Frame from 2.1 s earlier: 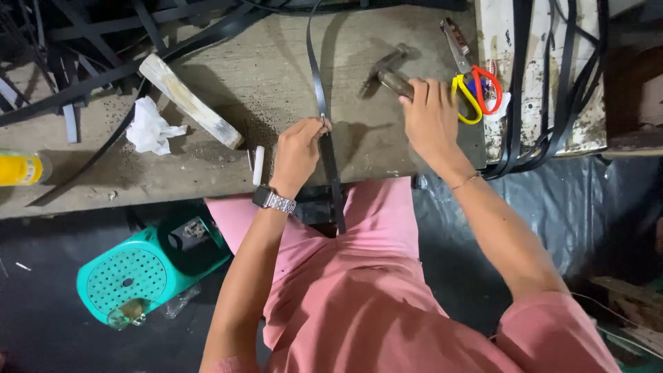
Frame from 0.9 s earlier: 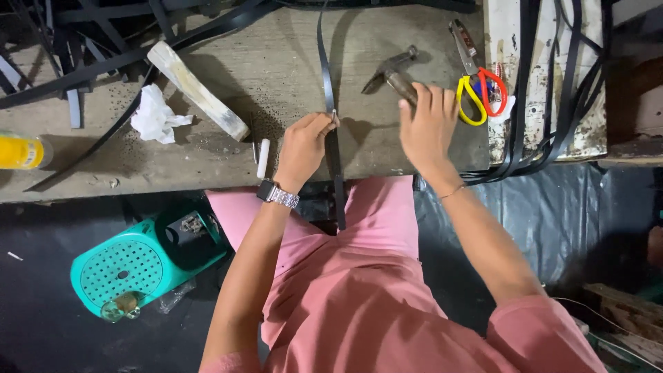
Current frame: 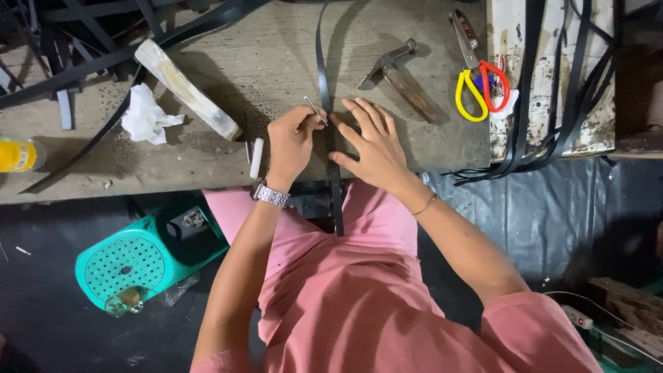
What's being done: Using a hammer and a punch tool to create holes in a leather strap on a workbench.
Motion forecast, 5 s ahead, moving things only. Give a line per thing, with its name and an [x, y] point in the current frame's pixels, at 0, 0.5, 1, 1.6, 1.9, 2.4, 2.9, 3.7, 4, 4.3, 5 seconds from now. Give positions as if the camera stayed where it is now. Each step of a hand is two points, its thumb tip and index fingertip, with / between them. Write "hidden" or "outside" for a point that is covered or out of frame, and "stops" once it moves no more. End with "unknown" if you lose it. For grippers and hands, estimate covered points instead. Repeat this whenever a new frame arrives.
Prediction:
wooden-handled hammer: [400, 81] [400, 81] [399, 81] [366, 115] [368, 108] [397, 78] [397, 78] [397, 78] [397, 79] [394, 80] [371, 118]
thin metal hole punch: [316, 111] [320, 111] [331, 117] [332, 117] [332, 117] [331, 116] [316, 112] [323, 114] [327, 119] [329, 116] [333, 119]
left hand: [313, 113]/[322, 114] [316, 118]/[325, 115] [320, 121]/[331, 125] [322, 121]/[329, 129] [323, 118]/[329, 125] [325, 119]/[332, 124] [315, 114]/[323, 117] [320, 123]/[328, 122] [320, 123]/[331, 125] [322, 121]/[329, 130] [325, 122]/[330, 127]
right hand: [327, 155]/[337, 123] [328, 155]/[337, 125] [403, 101]/[416, 82] [373, 136]/[383, 129] [369, 132]/[380, 116] [342, 131]/[340, 98] [329, 153]/[335, 125] [335, 150]/[342, 122] [400, 97]/[414, 82] [395, 105]/[412, 117] [378, 140]/[399, 153]

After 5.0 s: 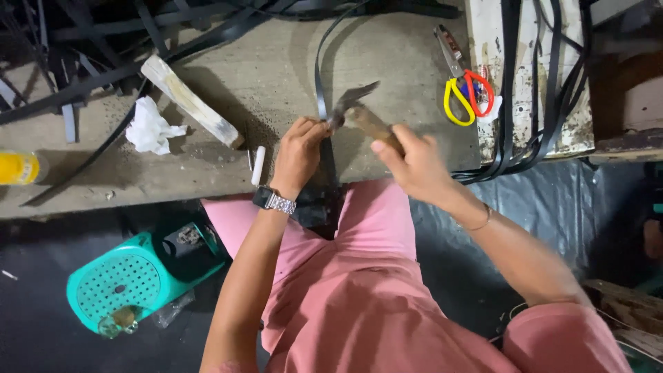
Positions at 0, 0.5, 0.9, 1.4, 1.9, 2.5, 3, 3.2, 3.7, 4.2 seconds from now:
wooden-handled hammer: [368, 122] [394, 89] [394, 89] [394, 89] [394, 89] [385, 85] [388, 108] [361, 112] [394, 86] [394, 86]
thin metal hole punch: [330, 126] [326, 122] [309, 114] [316, 117] [321, 120] [326, 119] [327, 119] [327, 122] [328, 121] [309, 112]
left hand: [324, 129]/[328, 134] [322, 126]/[327, 127] [309, 117]/[315, 121] [313, 123]/[320, 122] [314, 129]/[323, 125] [316, 130]/[326, 130] [318, 127]/[324, 131] [320, 126]/[326, 133] [319, 129]/[327, 131] [308, 116]/[315, 115]
right hand: [375, 143]/[396, 154] [335, 137]/[336, 107] [330, 154]/[334, 130] [330, 155]/[338, 133] [335, 153]/[339, 130] [383, 109]/[395, 100] [386, 132]/[385, 126] [364, 133]/[375, 135] [356, 125]/[358, 102] [328, 153]/[326, 123]

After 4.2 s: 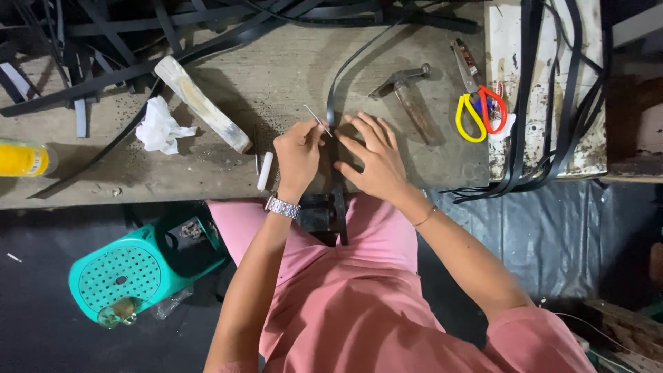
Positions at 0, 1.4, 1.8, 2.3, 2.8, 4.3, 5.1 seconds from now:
wooden-handled hammer: [408, 100] [378, 122] [368, 127] [402, 105] [402, 105] [402, 103] [377, 114]
thin metal hole punch: [319, 120] [339, 131] [337, 131] [336, 132] [318, 121] [335, 122] [335, 119]
left hand: [318, 124]/[325, 124] [327, 137]/[336, 135] [328, 136]/[337, 137] [330, 136]/[335, 134] [318, 125]/[325, 122] [324, 128]/[333, 132] [327, 126]/[335, 131]
right hand: [335, 163]/[336, 132] [373, 144]/[388, 156] [369, 147]/[384, 153] [359, 134]/[366, 112] [337, 159]/[343, 142] [402, 116]/[416, 113] [380, 135]/[392, 143]

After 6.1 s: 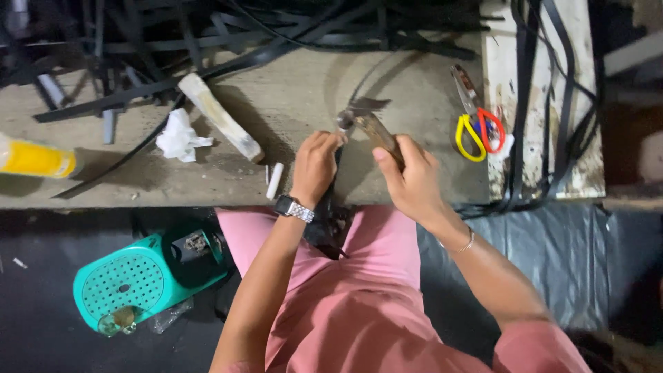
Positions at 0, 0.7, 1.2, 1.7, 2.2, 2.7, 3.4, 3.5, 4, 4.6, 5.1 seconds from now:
wooden-handled hammer: [375, 130] [368, 134] [371, 138] [406, 139] [402, 137] [402, 137] [402, 137] [399, 136] [366, 139] [372, 134] [394, 128]
thin metal hole punch: [342, 137] [343, 136] [341, 138] [343, 137] [339, 131] [329, 130] [342, 138] stops
right hand: [379, 148]/[391, 162] [372, 149]/[387, 159] [372, 152]/[384, 158] [400, 150]/[414, 141] [342, 172]/[343, 160] [345, 174]/[343, 172] [382, 148]/[395, 139] [396, 149]/[412, 142] [372, 153]/[379, 150] [379, 147]/[385, 161] [395, 140]/[402, 141]

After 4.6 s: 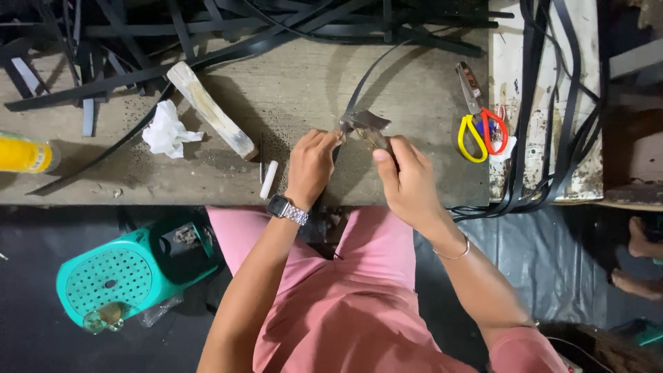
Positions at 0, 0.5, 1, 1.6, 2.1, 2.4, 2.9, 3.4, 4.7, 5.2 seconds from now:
wooden-handled hammer: [374, 137] [396, 129] [408, 135] [408, 135] [407, 130] [419, 124] [398, 133] [401, 122] [396, 131] [396, 131]
thin metal hole punch: [342, 135] [340, 134] [332, 130] [325, 127] [337, 136] [338, 136] [340, 137] [339, 135] [313, 124] [346, 132]
long black leather strap: [348, 113] [348, 113] [346, 124] [346, 126] [347, 123] [347, 123] [347, 123] [347, 123] [335, 128] [395, 127]
left hand: [335, 142]/[336, 143] [335, 139]/[338, 143] [333, 137]/[334, 139] [331, 136]/[333, 137] [330, 141]/[338, 141] [331, 140]/[336, 142] [333, 139]/[337, 141] [335, 139]/[337, 141] [319, 139]/[315, 143] [364, 136]/[361, 140]
right hand: [381, 149]/[386, 164] [397, 141]/[403, 142] [337, 178]/[340, 163] [342, 176]/[344, 168] [406, 146]/[422, 140] [406, 145]/[406, 144] [403, 156]/[395, 170] [401, 140]/[414, 135] [329, 148]/[333, 142] [375, 161]/[377, 163]

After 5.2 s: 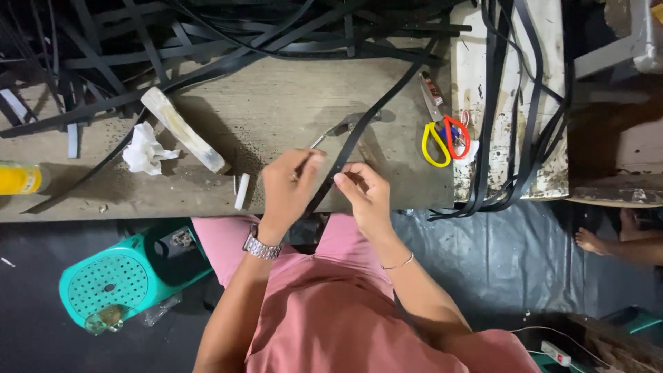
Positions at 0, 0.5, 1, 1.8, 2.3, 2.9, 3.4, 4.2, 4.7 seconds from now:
wooden-handled hammer: [364, 142] [364, 142] [364, 142] [364, 142] [364, 142] [364, 142] [384, 132] [371, 138] [371, 138]
thin metal hole punch: [315, 144] [303, 152] [303, 152] [304, 144] [304, 150] [317, 160] [322, 160] [320, 158] [289, 138]
long black leather strap: [350, 143] [357, 148] [320, 147] [322, 139] stops
left hand: [321, 153]/[321, 155] [344, 169]/[345, 180] [319, 179]/[317, 167] [302, 158]/[294, 156] [303, 147]/[307, 148] [311, 164]/[313, 166] [319, 165]/[323, 164] [315, 162]/[320, 164] [289, 152]/[285, 150]
right hand: [335, 174]/[338, 176] [346, 182]/[346, 185] [325, 170]/[320, 163] [315, 182]/[323, 154] [317, 183]/[326, 162] [318, 185]/[326, 161] [383, 147]/[392, 147] [349, 158]/[375, 136] [315, 179]/[337, 149]

